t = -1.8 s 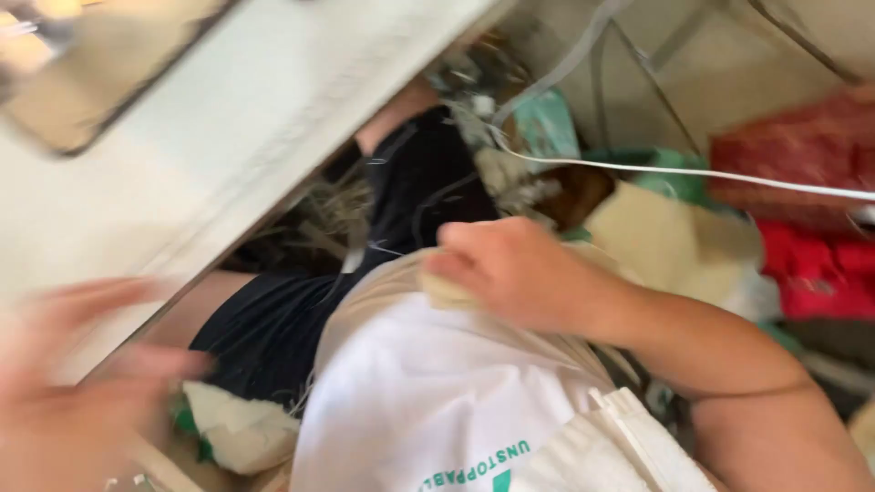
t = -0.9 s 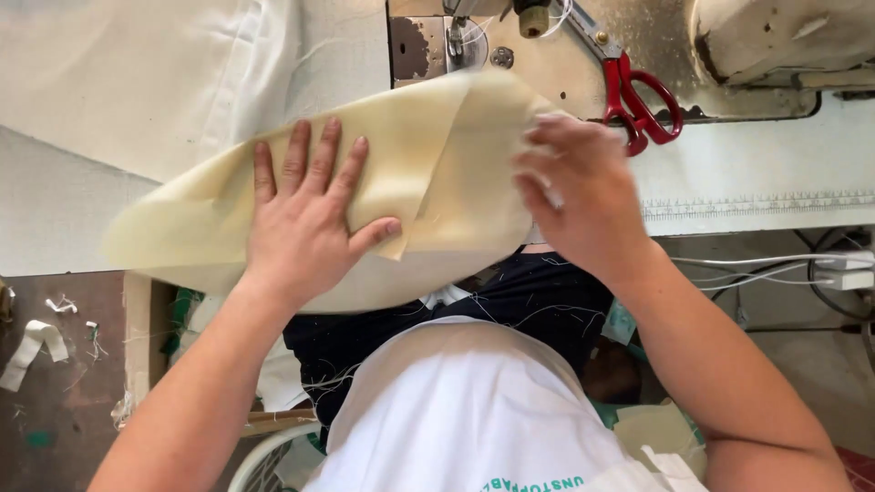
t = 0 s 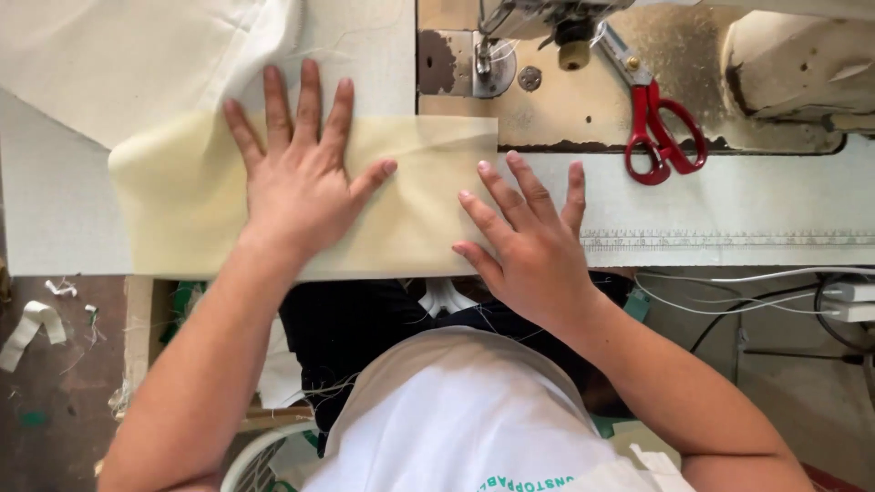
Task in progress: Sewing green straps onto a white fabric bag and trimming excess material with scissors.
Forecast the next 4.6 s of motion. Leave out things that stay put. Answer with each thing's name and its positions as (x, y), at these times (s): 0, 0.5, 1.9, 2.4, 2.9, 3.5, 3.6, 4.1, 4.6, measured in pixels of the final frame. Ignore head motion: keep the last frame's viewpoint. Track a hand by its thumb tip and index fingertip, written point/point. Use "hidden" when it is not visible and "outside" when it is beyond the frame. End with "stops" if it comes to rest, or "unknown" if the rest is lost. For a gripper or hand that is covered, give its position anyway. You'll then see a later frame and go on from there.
pale yellow fabric piece: (308, 205) (327, 166) (231, 67) stops
white bag panel with green straps: (137, 57) (137, 57) hidden (281, 323) (309, 263) (325, 215) (333, 214) (337, 173) (314, 186)
left hand: (395, 157)/(338, 73) (400, 95)/(347, 11) unknown
right hand: (452, 244)/(460, 203) (476, 194)/(479, 157) (424, 332)/(406, 233) (474, 298)/(424, 301) (453, 381)/(441, 344) (451, 304)/(439, 295) (451, 304)/(441, 298) (458, 293)/(470, 265) (434, 319)/(428, 302)

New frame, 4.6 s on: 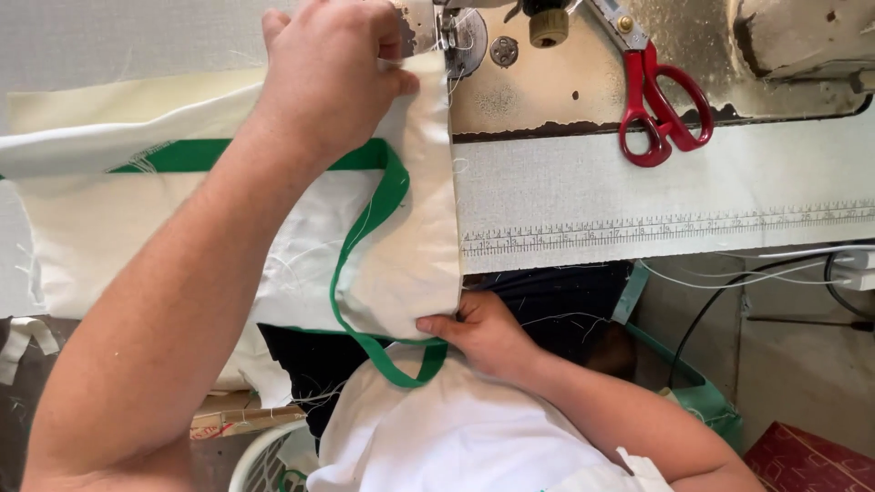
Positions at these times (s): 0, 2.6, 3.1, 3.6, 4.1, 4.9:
white bag panel with green straps: (260, 205) (245, 179) (241, 165) (257, 173) (258, 158) (253, 181)
left hand: (412, 78)/(393, 62) (469, 145)/(457, 65) (467, 139)/(466, 57) (372, 122)/(356, 40) (217, 143)/(103, 59) (470, 151)/(471, 73)

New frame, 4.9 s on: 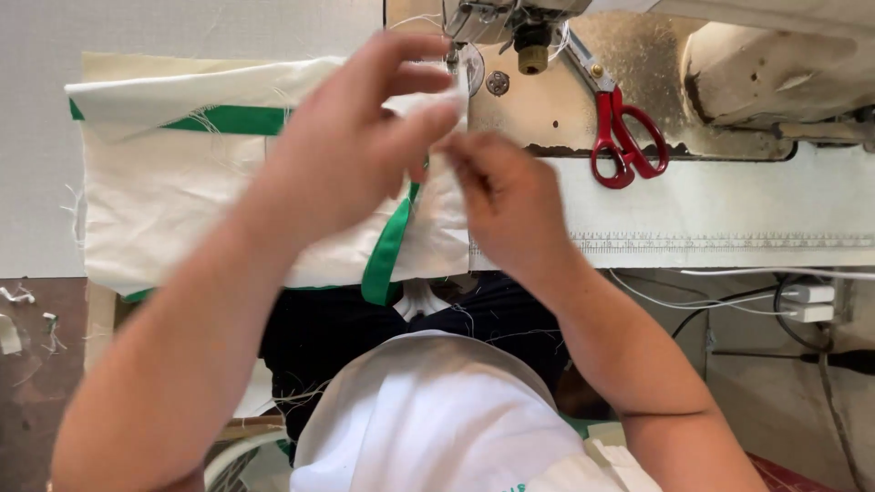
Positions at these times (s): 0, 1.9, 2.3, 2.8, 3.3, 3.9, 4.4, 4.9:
pale yellow fabric piece: (150, 67) (150, 67) (150, 67) (150, 67) (150, 67) (153, 48) hidden hidden
white bag panel with green straps: (260, 178) (260, 180) (260, 180) (260, 180) (260, 180) (240, 182) (186, 151) (186, 151)
right hand: (457, 158)/(441, 151) (489, 73)/(496, 76) (480, 63)/(491, 70) (472, 54)/(479, 61) (472, 48)/(477, 54) (486, 242)/(471, 255) (591, 401)/(584, 413) (620, 171)/(632, 163)

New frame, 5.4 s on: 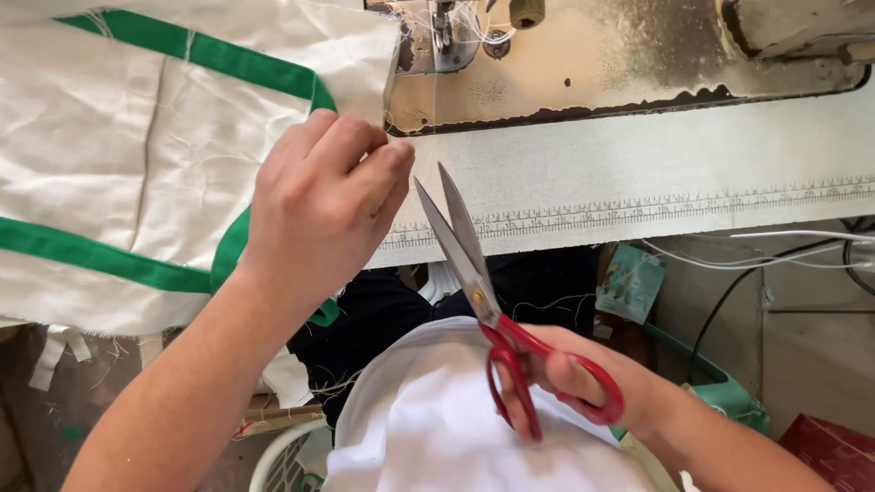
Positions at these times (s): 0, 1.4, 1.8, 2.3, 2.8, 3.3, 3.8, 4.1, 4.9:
pale yellow fabric piece: hidden hidden hidden hidden hidden hidden (21, 1) (35, 0) (70, 29)
white bag panel with green straps: (157, 157) (157, 157) (157, 157) (157, 157) (157, 157) (160, 160) (199, 184) (201, 184) (224, 188)
red-handled scissors: (495, 321) (625, 74) stops
left hand: (395, 139)/(387, 165) (408, 7)/(415, 30) (411, 14)/(417, 27) (415, 6)/(414, 32) (372, 7)/outside (381, 100)/(373, 30) (422, 124)/(432, 40) (412, 128)/(419, 45) (420, 126)/(436, 54)
right hand: (561, 363)/(509, 385) (502, 76)/(527, 46) (502, 77)/(525, 45) (475, 38)/(482, 18) outside (531, 78)/(544, 67) (430, 120)/(440, 121) (507, 35)/(546, 56) (465, 102)/(470, 103)

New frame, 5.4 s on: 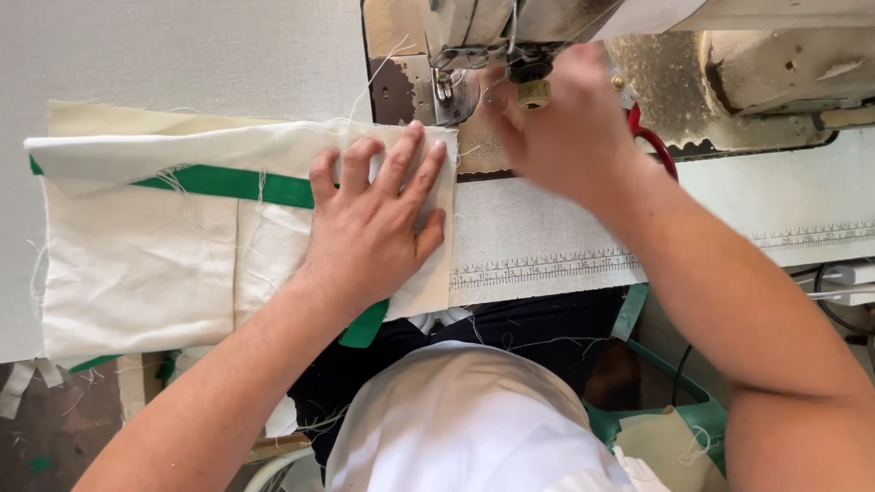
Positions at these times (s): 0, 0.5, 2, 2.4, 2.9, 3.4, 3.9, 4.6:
pale yellow fabric piece: (123, 119) (143, 115) (196, 150) (5, 215) stops
white bag panel with green straps: (239, 239) (252, 234) (255, 219) (295, 218) (307, 210) (291, 198) (297, 215) (289, 204)
left hand: (440, 213)/(435, 141) (442, 193)/(439, 129) (460, 157)/(434, 75) (349, 126)/(302, 44) (86, 160)/(108, 172) (132, 181)/(109, 146) (143, 111)/(109, 148) (248, 131)/(206, 102)
right hand: (548, 104)/(535, 99) (446, 217)/(452, 183) (527, 227)/(522, 153) (466, 333)/(463, 301) (463, 313)/(464, 275) (428, 359)/(436, 330) (257, 119)/(267, 126) (268, 221)/(237, 212)

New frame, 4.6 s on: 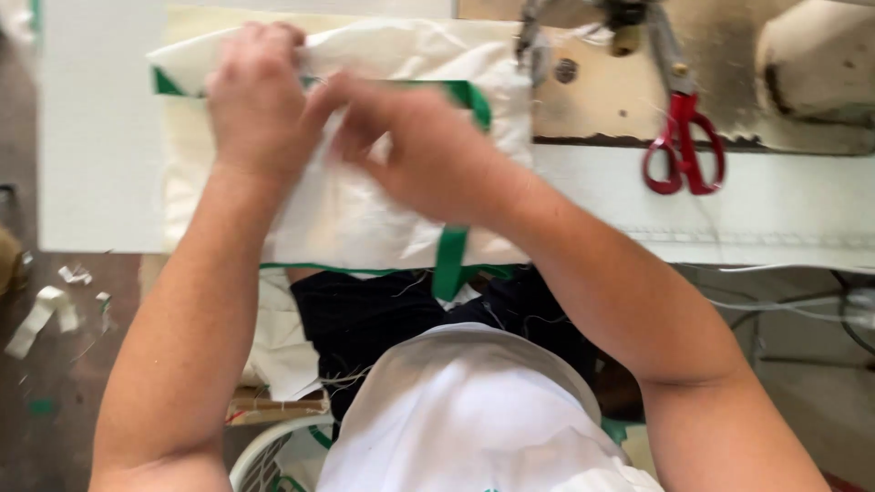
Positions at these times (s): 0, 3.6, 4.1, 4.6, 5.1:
red-handled scissors: (681, 112) (512, 193) (405, 88) (501, 193) (705, 163)
right hand: (364, 136)/(341, 120) (511, 250)/(561, 250) (392, 155)/(461, 119) (502, 254)/(557, 246) (682, 212)/(711, 202)

